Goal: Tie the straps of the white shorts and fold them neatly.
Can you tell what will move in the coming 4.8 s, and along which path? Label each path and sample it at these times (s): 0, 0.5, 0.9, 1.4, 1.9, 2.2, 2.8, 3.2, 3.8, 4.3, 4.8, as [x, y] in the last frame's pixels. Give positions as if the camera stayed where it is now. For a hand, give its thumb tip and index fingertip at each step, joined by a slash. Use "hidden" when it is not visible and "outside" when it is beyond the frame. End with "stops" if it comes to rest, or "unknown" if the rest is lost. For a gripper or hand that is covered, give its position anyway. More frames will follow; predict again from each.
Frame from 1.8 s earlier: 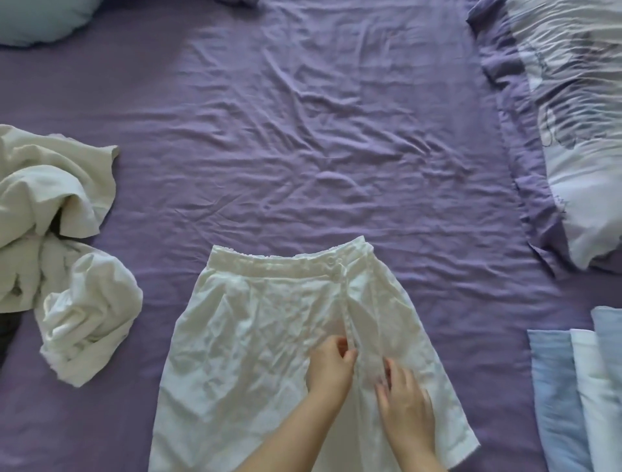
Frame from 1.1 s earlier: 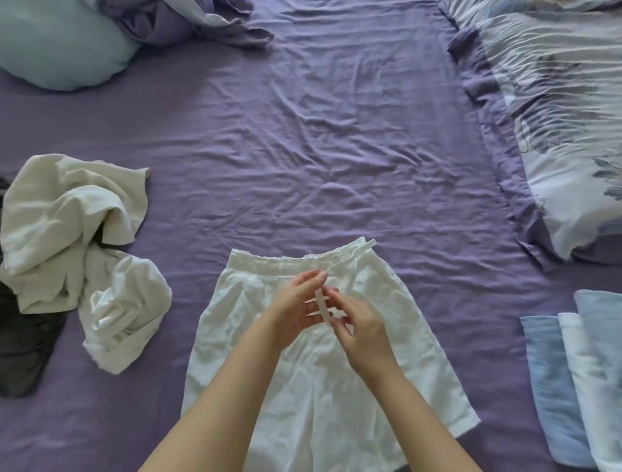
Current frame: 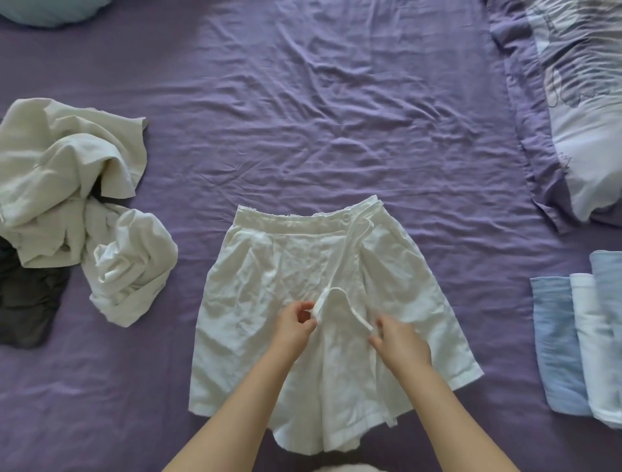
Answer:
white shorts with tie straps: [326, 321] [323, 321] [319, 323] [326, 316] [317, 317] [301, 318] [293, 317] [293, 324] [373, 323] [380, 316] [383, 307]
left hand: [313, 321]/[315, 307] [323, 327]/[330, 320] [293, 328]/[298, 314] [224, 332]/[196, 312] [216, 335]/[216, 327] [199, 323]/[195, 312] [189, 324]/[194, 304] [204, 328]/[216, 314] [400, 346]/[409, 333] [441, 319]/[441, 304] [409, 319]/[416, 302]
right hand: [369, 330]/[375, 326] [370, 320]/[368, 301] [339, 292]/[339, 274] [301, 334]/[299, 304] [259, 364]/[263, 325] [247, 349]/[253, 313] [227, 268]/[209, 243] [240, 250]/[239, 237] [405, 258]/[378, 238] [415, 248]/[415, 220] [421, 282]/[429, 244]

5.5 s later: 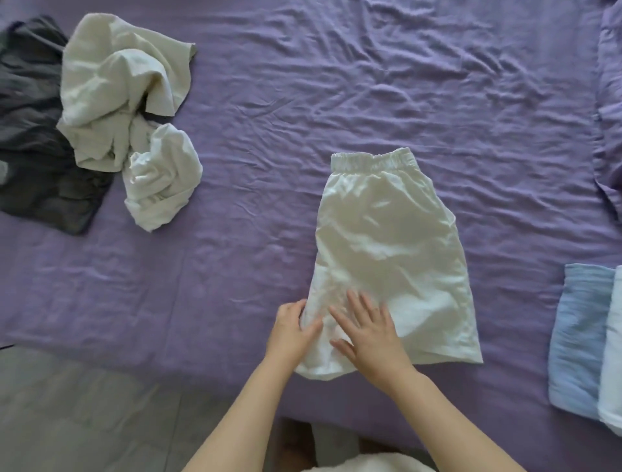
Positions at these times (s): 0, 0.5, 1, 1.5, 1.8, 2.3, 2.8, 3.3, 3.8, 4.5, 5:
white shorts with tie straps: [389, 268] [385, 264] [384, 262] [383, 266] [383, 266] [381, 270] [374, 271] [383, 268] [379, 278] [376, 252] [389, 224]
left hand: [321, 322]/[309, 302] [326, 313]/[332, 285] [328, 320]/[323, 293] [337, 304]/[312, 275] [336, 287]/[319, 269] [285, 332]/[292, 299] [300, 319]/[299, 324] [296, 342]/[300, 319] [356, 255]/[357, 223] [356, 171]/[332, 149] [363, 138]/[368, 129]
right hand: [337, 346]/[336, 312] [351, 332]/[350, 290] [368, 275]/[372, 284] [354, 268]/[359, 278] [351, 241]/[357, 249] [330, 306]/[328, 280] [304, 352]/[302, 343] [367, 343]/[359, 317] [380, 266]/[384, 234] [396, 173]/[406, 157] [419, 145]/[422, 138]

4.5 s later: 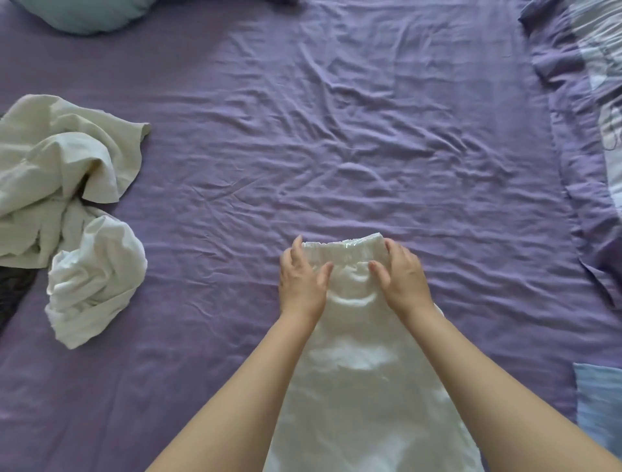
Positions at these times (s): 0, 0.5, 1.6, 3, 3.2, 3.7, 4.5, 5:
white shorts with tie straps: [360, 360] [370, 321] [384, 339] [377, 463] [374, 441] [372, 427] outside hidden
left hand: [328, 262]/[299, 236] [333, 226]/[338, 215] [356, 267]/[350, 256] [362, 410]/[368, 365] [372, 413]/[358, 353] [333, 387]/[283, 344] outside/[359, 458] outside
right hand: [374, 261]/[382, 241] [395, 234]/[398, 226] [379, 242]/[384, 231] [373, 410]/[374, 368] [380, 386]/[395, 346] [416, 401]/[477, 391] outside outside

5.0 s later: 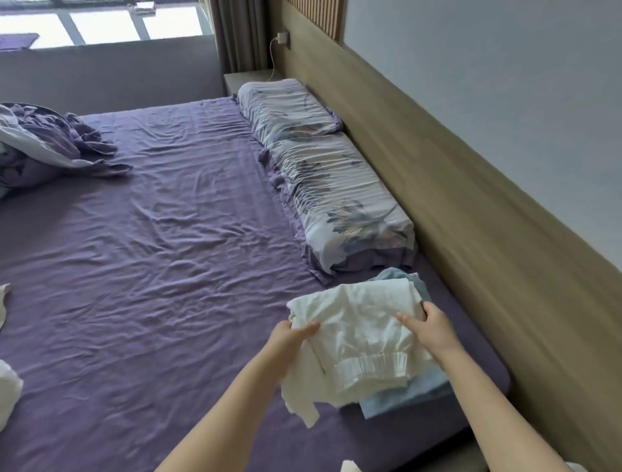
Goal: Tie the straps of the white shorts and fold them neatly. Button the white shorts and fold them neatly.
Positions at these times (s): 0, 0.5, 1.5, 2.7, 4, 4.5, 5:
white shorts with tie straps: [358, 341] [408, 332] [383, 340] stops
cream buttoned shorts: [3, 302] [3, 302] [3, 302] [3, 302] [34, 335] [25, 338] [2, 307]
left hand: [319, 325]/[315, 328] [368, 322]/[358, 320] [169, 464]/[164, 462] outside outside outside outside
right hand: [395, 313]/[405, 309] [440, 315]/[443, 312] [234, 407]/[239, 384] outside outside outside outside

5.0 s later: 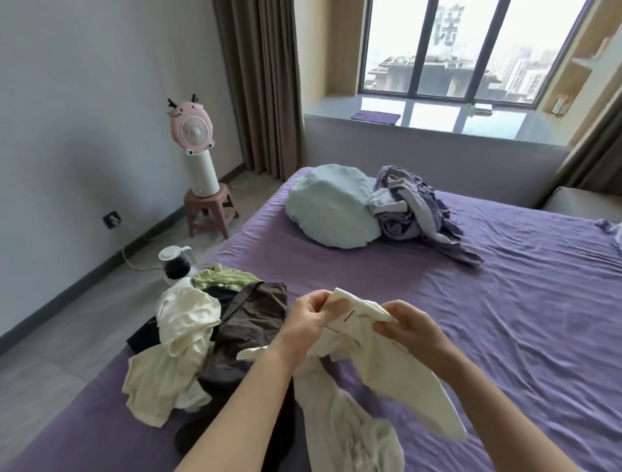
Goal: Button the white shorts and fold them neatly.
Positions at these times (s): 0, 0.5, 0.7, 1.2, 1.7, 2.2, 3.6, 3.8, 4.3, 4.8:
cream buttoned shorts: [379, 355] outside outside hidden hidden outside outside outside outside outside
left hand: [348, 301]/[348, 306] outside/[615, 402] outside unknown
right hand: [372, 327]/[374, 320] outside outside unknown

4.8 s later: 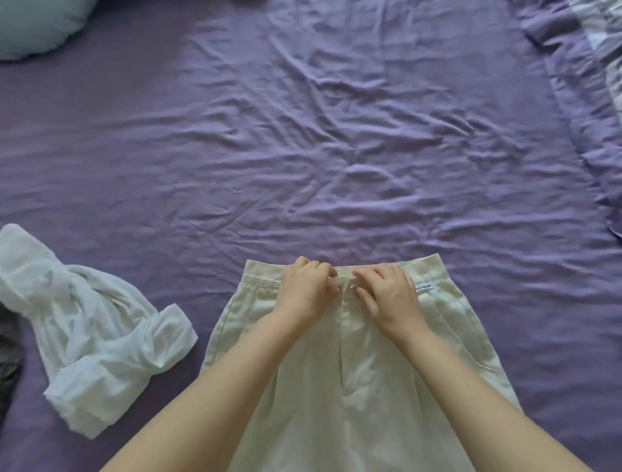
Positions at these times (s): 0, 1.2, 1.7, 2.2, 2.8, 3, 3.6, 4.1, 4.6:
cream buttoned shorts: [350, 375] [350, 378] [348, 385] [350, 389] [350, 391] [351, 392] [356, 396] [356, 418] [353, 448]
left hand: [337, 279]/[333, 268] [349, 273]/[332, 284] [357, 295]/[338, 295] [364, 294]/[337, 299] [357, 297]/[342, 294] [358, 293]/[343, 292] [269, 338]/[231, 290] [209, 422]/[189, 407] outside
right hand: [357, 286]/[354, 271] [352, 285]/[352, 277] [352, 285]/[350, 292] [353, 281]/[355, 288] [360, 275]/[363, 281] [362, 278]/[365, 279] [315, 330]/[315, 292] outside/[313, 432] outside

